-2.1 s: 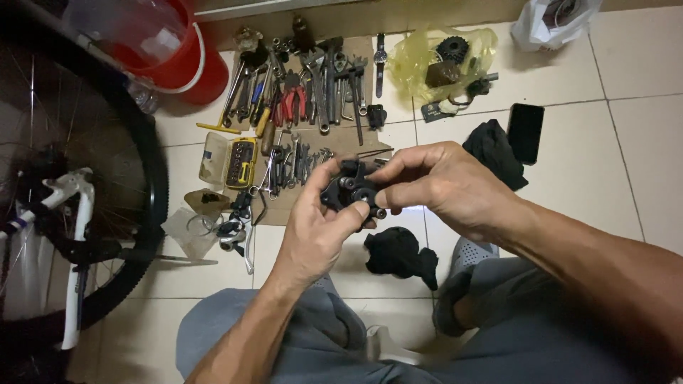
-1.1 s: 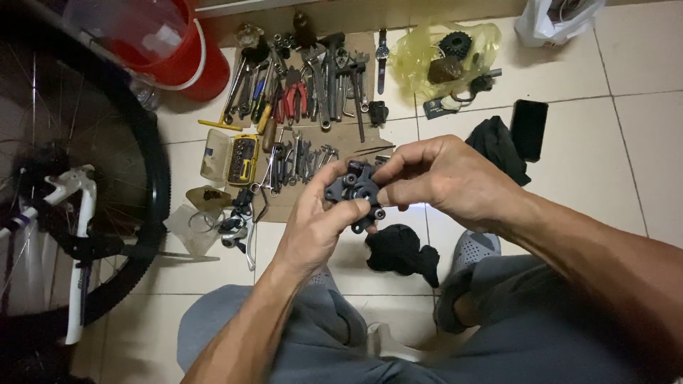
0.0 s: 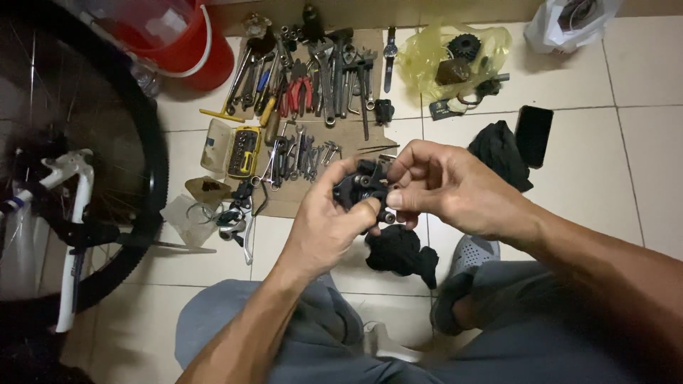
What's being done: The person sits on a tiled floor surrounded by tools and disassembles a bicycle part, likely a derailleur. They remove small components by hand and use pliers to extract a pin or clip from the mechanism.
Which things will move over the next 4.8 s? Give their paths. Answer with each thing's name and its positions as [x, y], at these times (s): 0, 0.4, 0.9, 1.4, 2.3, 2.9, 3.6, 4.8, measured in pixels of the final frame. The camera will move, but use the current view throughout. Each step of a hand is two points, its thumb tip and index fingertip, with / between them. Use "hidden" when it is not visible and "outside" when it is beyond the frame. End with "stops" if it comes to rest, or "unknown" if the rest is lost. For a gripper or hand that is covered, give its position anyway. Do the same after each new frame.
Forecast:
black bicycle brake caliper: [363, 190] [363, 191] [357, 189] [358, 197] [354, 195] [354, 185] [346, 182] [343, 184]
left hand: [373, 207]/[372, 169] [373, 208]/[374, 171] [364, 199]/[364, 163] [360, 209]/[364, 175] [364, 208]/[356, 176] [376, 205]/[354, 161] [363, 197]/[346, 157] [333, 178]/[341, 161]
right hand: [396, 202]/[392, 189] [394, 202]/[382, 178] [386, 199]/[370, 169] [387, 207]/[371, 179] [381, 206]/[368, 174] [379, 196]/[367, 155] [372, 200]/[360, 160] [362, 194]/[356, 161]

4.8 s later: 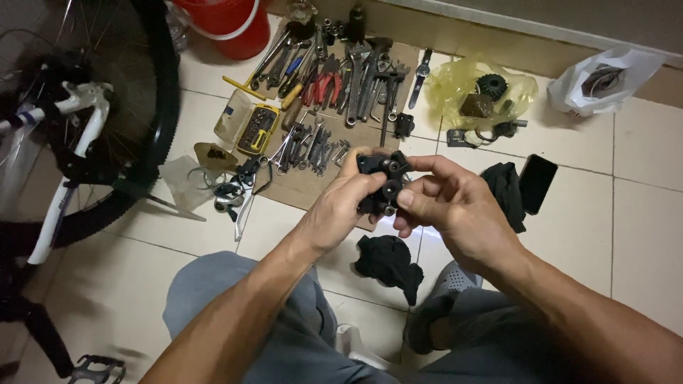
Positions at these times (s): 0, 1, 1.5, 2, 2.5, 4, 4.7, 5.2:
black bicycle brake caliper: [384, 181] [382, 185] [381, 190] [382, 189] [386, 188] [388, 175] [397, 174] [399, 182]
left hand: [379, 174]/[385, 159] [383, 186]/[381, 167] [381, 185]/[384, 173] [381, 181]/[387, 172] [383, 176]/[385, 179] [384, 173]/[388, 142] [392, 175]/[392, 130] [401, 193]/[395, 143]
right hand: [404, 194]/[398, 163] [400, 200]/[396, 163] [403, 203]/[398, 169] [402, 200]/[394, 169] [411, 196]/[403, 158] [419, 193]/[414, 179] [432, 181]/[416, 164] [434, 188]/[430, 176]

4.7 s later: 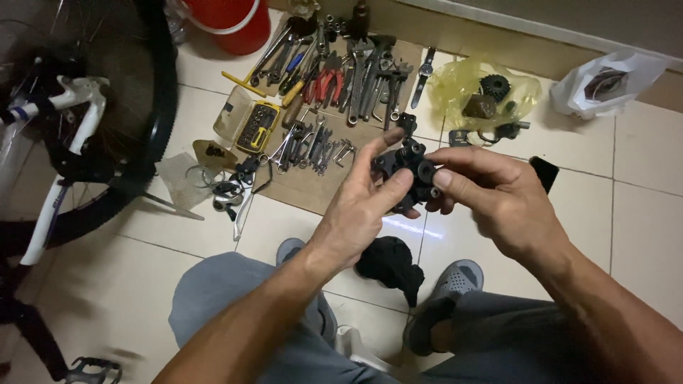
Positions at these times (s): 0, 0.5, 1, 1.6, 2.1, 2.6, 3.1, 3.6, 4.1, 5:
black bicycle brake caliper: [407, 174] [408, 182] [403, 183] [411, 182] [415, 179] [414, 181] [412, 182] [414, 183] [415, 185] [415, 177]
left hand: [404, 175]/[401, 130] [411, 193]/[404, 142] [404, 177]/[406, 163] [411, 187]/[412, 157] [416, 194]/[410, 146] [413, 187]/[417, 155] [402, 188]/[410, 159] [407, 189]/[417, 156] [407, 195]/[419, 158] [410, 189]/[409, 148]
right hand: [442, 181]/[425, 164] [443, 189]/[440, 176] [449, 184]/[431, 169] [460, 187]/[441, 161] [462, 190]/[446, 167] [456, 193]/[441, 171] [454, 184]/[437, 171] [456, 182]/[437, 172] [455, 175]/[442, 160] [453, 189]/[445, 176]

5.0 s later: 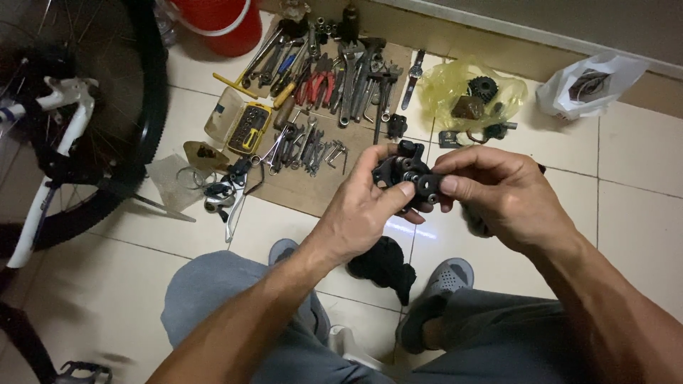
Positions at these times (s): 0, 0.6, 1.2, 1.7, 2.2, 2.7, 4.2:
black bicycle brake caliper: [408, 176] [403, 176] [399, 176] [400, 180] [393, 181] [393, 185] [398, 177]
left hand: [403, 188]/[401, 147] [398, 181]/[401, 148] [397, 180]/[397, 153] [398, 185]/[395, 161] [398, 185]/[389, 159] [398, 191]/[394, 163] [394, 179]/[391, 158]
right hand: [445, 188]/[437, 174] [439, 185]/[435, 179] [431, 184]/[430, 183] [419, 190]/[409, 164] [415, 192]/[405, 174] [415, 200]/[406, 182] [418, 202]/[416, 176]

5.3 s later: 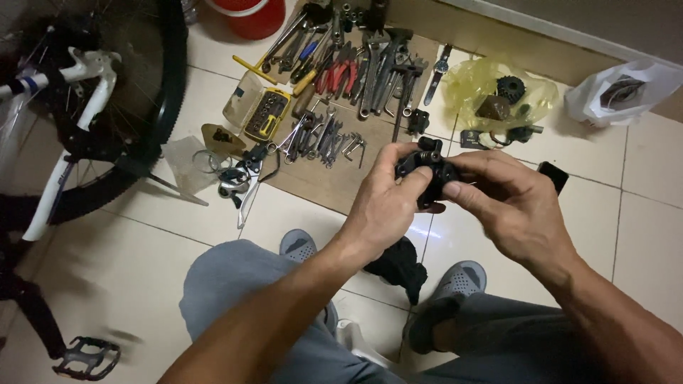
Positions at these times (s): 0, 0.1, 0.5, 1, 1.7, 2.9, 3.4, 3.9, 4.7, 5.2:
black bicycle brake caliper: [426, 173] [427, 173] [431, 180] [425, 183] [425, 186] [425, 188] [360, 171] [289, 216] [333, 240] [342, 235]
left hand: [423, 172]/[423, 150] [422, 171]/[423, 152] [426, 175]/[425, 158] [433, 175]/[423, 163] [428, 187]/[431, 165] [437, 198]/[428, 165] [368, 173]/[362, 139] [287, 216]/[290, 202] [331, 244]/[333, 231] [342, 240]/[343, 227]
right hand: [451, 194]/[443, 167] [455, 191]/[444, 168] [467, 176]/[460, 175] [455, 181]/[453, 183] [451, 199]/[444, 181] [445, 202]/[442, 178] [426, 207]/[409, 183] [414, 208]/[414, 200] [354, 184]/[351, 178] [345, 202]/[341, 194]

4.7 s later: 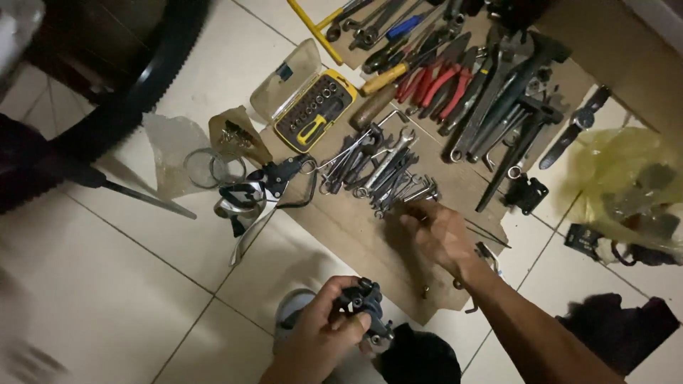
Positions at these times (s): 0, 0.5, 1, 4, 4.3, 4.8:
black bicycle brake caliper: [364, 311] [379, 310] [373, 318] hidden [367, 302] [362, 282]
screwdriver with yellow wooden handle: [397, 71] [397, 71] [397, 71] [401, 75] [444, 71] [461, 149]
left hand: [361, 321]/[366, 292] [378, 324]/[380, 294] [371, 332]/[376, 302] unknown
right hand: [406, 221]/[402, 207] [385, 238]/[382, 219] [412, 167]/[410, 157] [403, 96]/[408, 74] [457, 84]/[479, 80] [463, 164]/[472, 152]

